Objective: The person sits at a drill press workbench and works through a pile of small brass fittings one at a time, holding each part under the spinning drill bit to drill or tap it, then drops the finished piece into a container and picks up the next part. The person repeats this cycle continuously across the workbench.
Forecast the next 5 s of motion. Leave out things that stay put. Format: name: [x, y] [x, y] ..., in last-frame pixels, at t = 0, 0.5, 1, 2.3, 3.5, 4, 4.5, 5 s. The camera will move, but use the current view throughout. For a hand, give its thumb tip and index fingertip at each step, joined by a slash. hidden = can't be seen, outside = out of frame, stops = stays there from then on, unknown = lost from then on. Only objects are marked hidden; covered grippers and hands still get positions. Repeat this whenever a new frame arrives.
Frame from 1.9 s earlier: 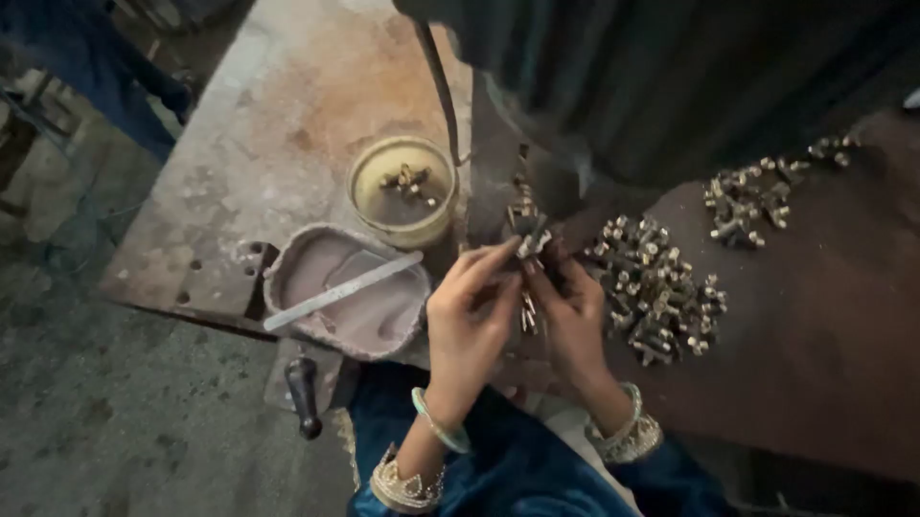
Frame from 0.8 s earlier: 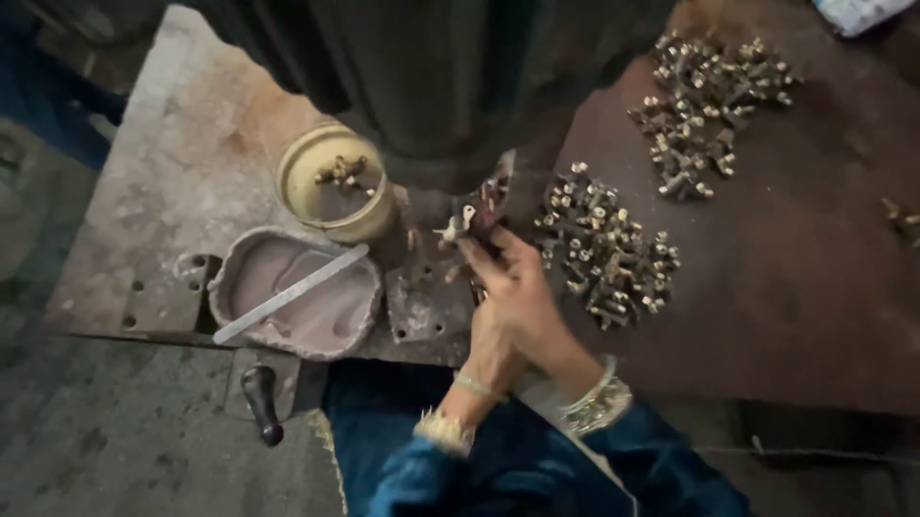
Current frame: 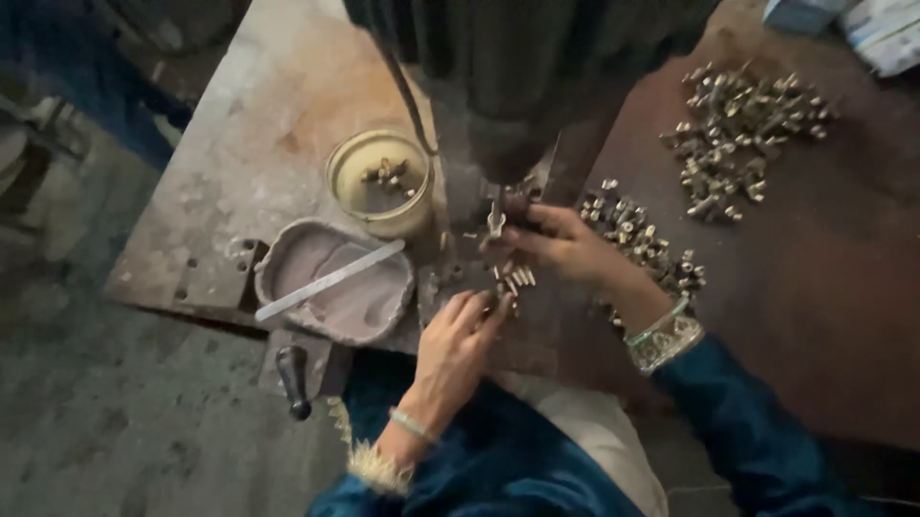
brass valve fitting: [494, 223] [498, 216] [492, 215] [495, 221] [492, 223] [490, 228] [498, 231] [454, 283]
brass valve fitting: [499, 302] [504, 300] [496, 293] [479, 289] [479, 289] [479, 289] [480, 306] [480, 325]
dark maroon rag: [517, 210] [521, 207] [516, 203] [517, 224] [514, 226] [512, 229] [535, 254] [501, 308]
left hand: [497, 331]/[515, 294] [497, 337]/[512, 302] [499, 329]/[509, 302] [356, 331]/[356, 327] [448, 320]/[444, 302] [446, 307]/[433, 276] [423, 267]/[380, 247] [438, 292]/[440, 268]
right hand: [509, 233]/[489, 215] [514, 223]/[496, 216] [505, 229]/[491, 215] [499, 237]/[495, 227] [497, 238]/[487, 229] [491, 246]/[482, 240] [512, 267]/[505, 245] [496, 341]/[493, 316]

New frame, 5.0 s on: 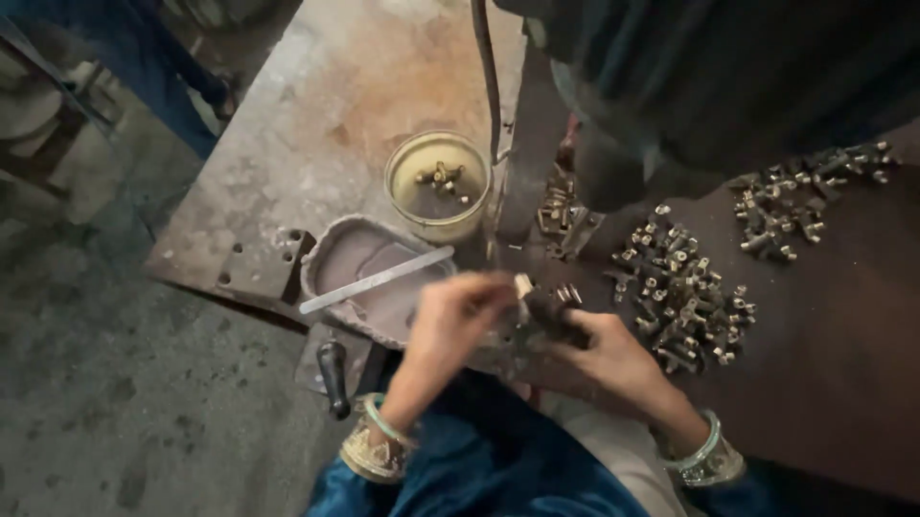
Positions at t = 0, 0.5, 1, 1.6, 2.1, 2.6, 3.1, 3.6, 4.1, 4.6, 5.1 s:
brass valve fitting: [526, 330] [545, 268] [565, 232] [556, 231] [562, 229] [559, 234] [565, 228] [572, 229] [575, 232] [570, 233] [566, 228]
brass valve fitting: hidden hidden hidden [620, 373] [587, 325] [559, 315] [529, 329] stops
dark maroon rag: [553, 316] [568, 270] [587, 247] [590, 225] [594, 224] [590, 228] [595, 229] [597, 238] [598, 236] [593, 240] [589, 236]
small brass pin: hidden hidden hidden hidden hidden hidden hidden [412, 309] [428, 312] [496, 336] hidden
left hand: [503, 295]/[508, 270] [549, 292]/[542, 258] [550, 255]/[545, 231] [590, 354]/[595, 347] [553, 364]/[580, 331] [536, 344]/[564, 306] [583, 336]/[584, 324] [400, 316]/[413, 305] [414, 315]/[418, 302] [488, 347]/[484, 335] [522, 332]/[512, 254]
right hand: [546, 349]/[543, 323] [554, 288]/[551, 268] [566, 253]/[560, 247] [576, 248]/[558, 230] [582, 244]/[561, 233] [578, 253]/[560, 228] [581, 245]/[562, 227] [573, 250]/[565, 239] stops

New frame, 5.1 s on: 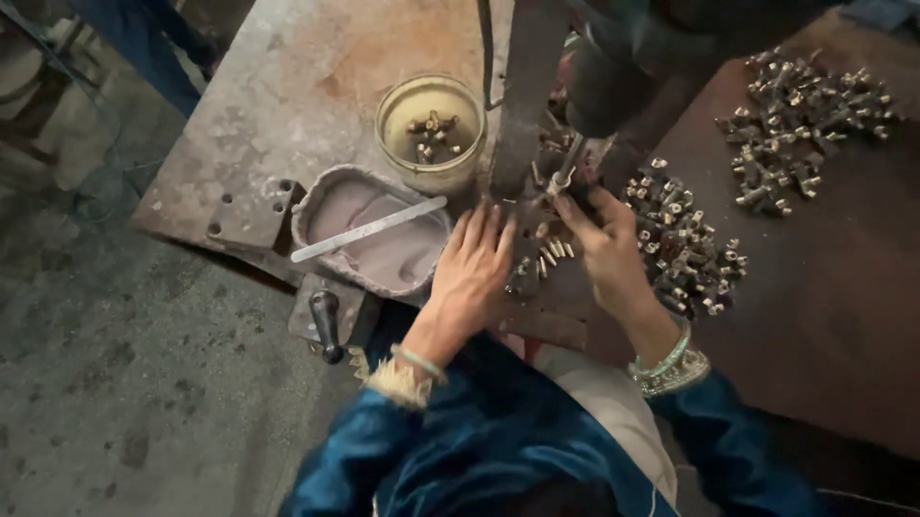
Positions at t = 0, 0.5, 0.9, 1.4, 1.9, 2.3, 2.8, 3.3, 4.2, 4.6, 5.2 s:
brass valve fitting: [559, 184] [556, 185] [560, 188] [562, 190] [547, 259] [476, 180] hidden hidden hidden hidden hidden
brass valve fitting: [520, 274] [520, 274] [520, 274] [520, 274] [520, 274] [525, 284] [562, 196] [582, 167] [583, 176] [583, 181] [574, 185]
brass valve fitting: hidden hidden hidden hidden hidden hidden hidden hidden [556, 281] [541, 278] [520, 274]
dark maroon rag: [582, 190] [582, 180] [584, 191] [584, 196] [570, 258] [537, 266] [573, 215] [587, 186] [587, 178] [588, 178] [588, 196]
small brass pin: hidden hidden hidden hidden hidden hidden hidden hidden hidden [598, 292] [557, 293]
left hand: [516, 290]/[506, 210] [502, 287]/[525, 220] [500, 280]/[511, 255] [497, 297]/[489, 271] [501, 256]/[523, 223] [464, 195]/[458, 162] [556, 224]/[548, 193] [600, 314]/[614, 292] [544, 317]/[566, 283] [536, 301]/[548, 268] [561, 345]/[580, 323]
right hand: [565, 201]/[553, 191] [567, 199]/[550, 191] [561, 204]/[549, 192] [564, 211]/[550, 198] [556, 275]/[551, 253] [549, 297]/[541, 276] [562, 235]/[555, 215] [564, 201]/[553, 192] [571, 206]/[554, 189] stops

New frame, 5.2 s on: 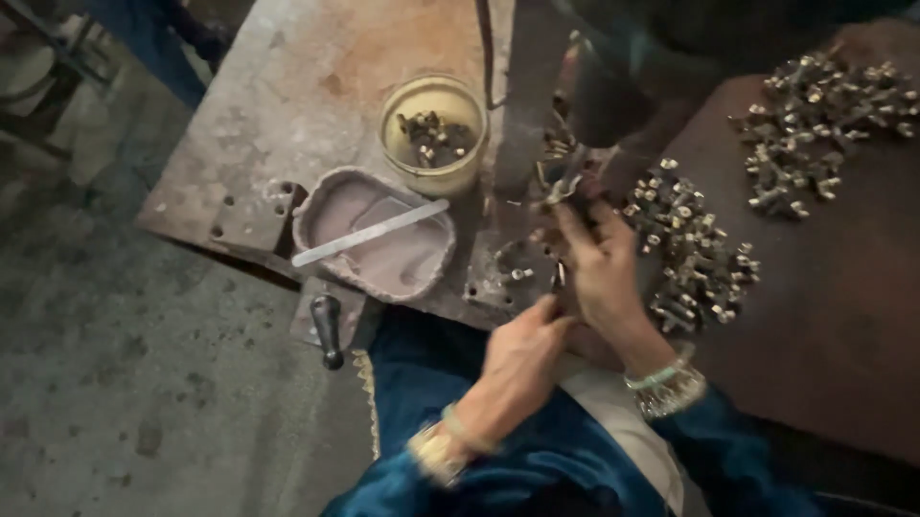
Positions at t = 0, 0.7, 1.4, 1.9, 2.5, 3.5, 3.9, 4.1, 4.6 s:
brass valve fitting: [563, 188] [533, 179] [541, 192] [556, 188] [554, 183] [486, 212] hidden hidden hidden
brass valve fitting: [516, 274] [516, 274] [516, 274] [516, 274] [516, 274] [518, 281] [531, 244] [556, 208] [561, 184]
dark maroon rag: [586, 195] [585, 195] [582, 200] [587, 196] [581, 205] [546, 276] [562, 244] [577, 215] [584, 191]
small brass pin: [555, 294] [416, 273] [494, 293] hidden hidden hidden hidden hidden hidden
left hand: [559, 347]/[578, 324] [405, 271]/[409, 259] [501, 304]/[497, 287] [503, 253]/[505, 244] [496, 286]/[487, 255] [476, 230]/[478, 208] [527, 260]/[522, 229] [551, 225]/[547, 194] [619, 273]/[618, 250]
right hand: [563, 209]/[553, 193] [560, 205]/[551, 194] [560, 208]/[550, 198] [564, 203]/[555, 188] [560, 211]/[549, 197] [535, 304]/[549, 291] [546, 269]/[553, 243] [560, 234]/[557, 213] [556, 204]/[552, 192]

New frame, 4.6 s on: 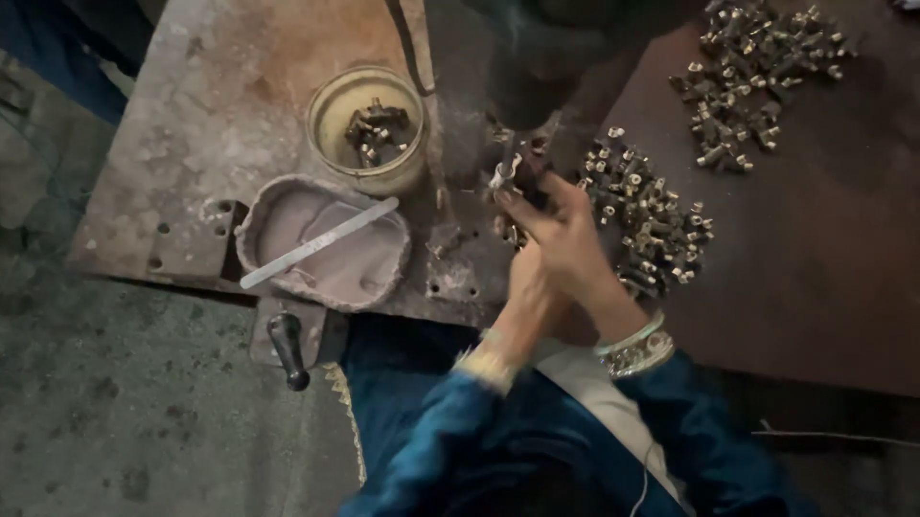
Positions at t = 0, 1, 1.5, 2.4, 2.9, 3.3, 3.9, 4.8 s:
brass valve fitting: hidden [500, 275] [475, 272] stops
dark maroon rag: [530, 178] [533, 160] [531, 162] [536, 187] [533, 191] [534, 185] [532, 193] [492, 247]
small brass pin: hidden hidden hidden [387, 281] [466, 297] hidden hidden hidden
left hand: [582, 253]/[578, 231] [494, 307]/[520, 267] [555, 318]/[564, 297] [365, 285]/[368, 272] [459, 313]/[454, 297] [456, 279]/[443, 255] [458, 272]/[440, 239] [414, 213]/[401, 186]
right hand: [504, 195]/[499, 183] [522, 192]/[501, 167] [516, 184]/[504, 165] [515, 199]/[505, 193] [516, 202]/[509, 196] [513, 200]/[502, 193] [515, 207]/[505, 194] [515, 279]/[489, 259]

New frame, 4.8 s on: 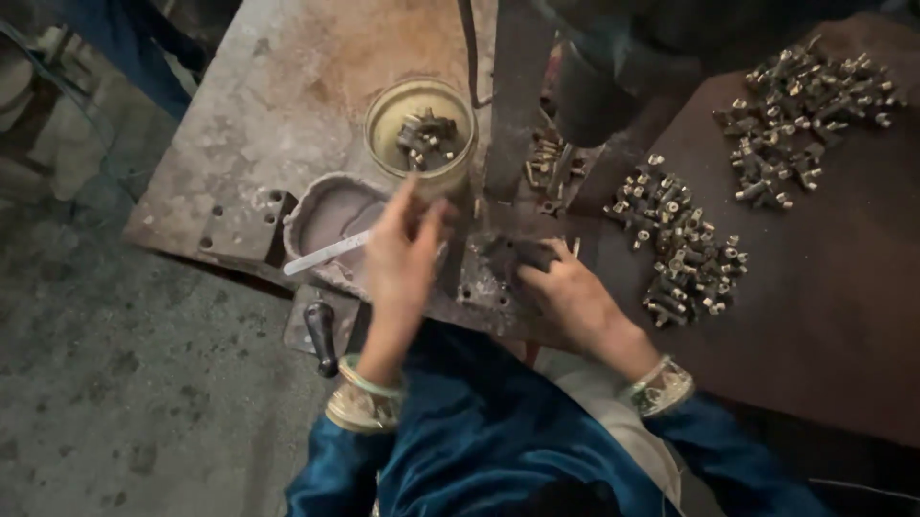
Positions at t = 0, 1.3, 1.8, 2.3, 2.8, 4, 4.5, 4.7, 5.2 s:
brass valve fitting: [510, 273] [556, 189] [554, 191] [550, 191] [550, 189] [540, 198] stops
brass valve fitting: hidden [594, 326] [536, 265] [518, 270] [496, 276] stops
dark maroon rag: [523, 257] [579, 180] [577, 186] [572, 185] [578, 195] [570, 202] stops
small brass pin: hidden hidden hidden hidden [403, 277] [493, 293] hidden hidden hidden
left hand: [456, 216]/[445, 191] [577, 334]/[587, 319] [511, 308]/[534, 272] [533, 281]/[536, 258] [395, 277]/[398, 265] [492, 315]/[487, 302] [502, 295]/[512, 268] [500, 271]/[488, 236] [493, 288]/[479, 261]
right hand: [542, 290]/[519, 268] [562, 209]/[545, 196] [565, 209]/[551, 183] [557, 212]/[544, 190] [558, 208]/[551, 196] [549, 211]/[541, 197] [550, 210]/[542, 202] [548, 216]/[540, 208] [552, 215]/[543, 215]

